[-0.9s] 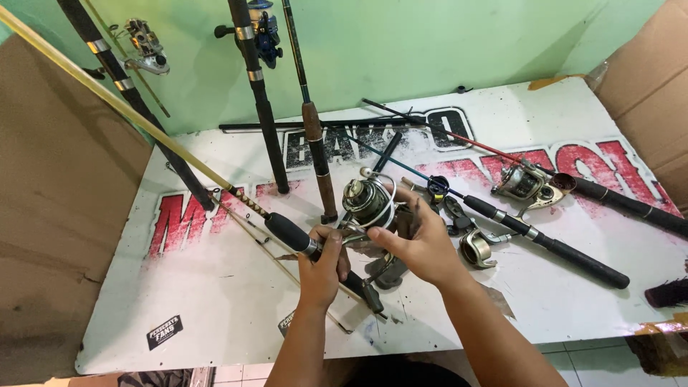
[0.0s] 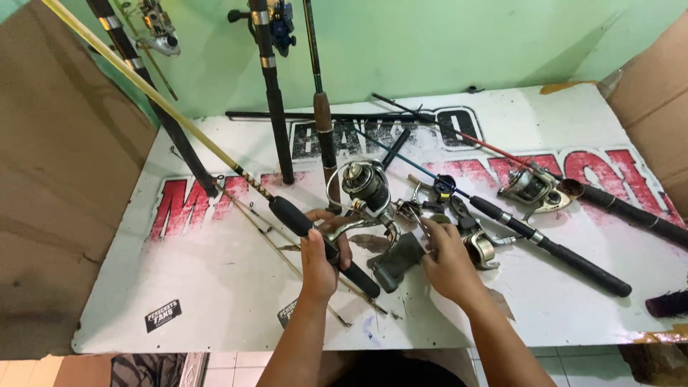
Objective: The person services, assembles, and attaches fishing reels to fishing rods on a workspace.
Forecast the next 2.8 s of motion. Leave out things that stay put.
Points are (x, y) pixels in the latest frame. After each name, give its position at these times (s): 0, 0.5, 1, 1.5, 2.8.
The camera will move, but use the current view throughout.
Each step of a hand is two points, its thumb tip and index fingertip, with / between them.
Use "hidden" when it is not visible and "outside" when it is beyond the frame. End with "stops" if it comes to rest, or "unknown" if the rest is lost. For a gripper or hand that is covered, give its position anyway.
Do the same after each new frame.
yellow fishing rod with black grip and silver reel: (290, 216) (306, 203) (329, 209) (317, 212) (323, 217)
left hand: (310, 231)/(328, 216) (332, 214)/(337, 211) (351, 220)/(355, 219) (345, 211)/(345, 224) (349, 216)/(351, 222)
right hand: (427, 251)/(424, 218) (423, 250)/(419, 226) (357, 258)/(351, 234) (348, 260)/(340, 249) (354, 266)/(351, 248)

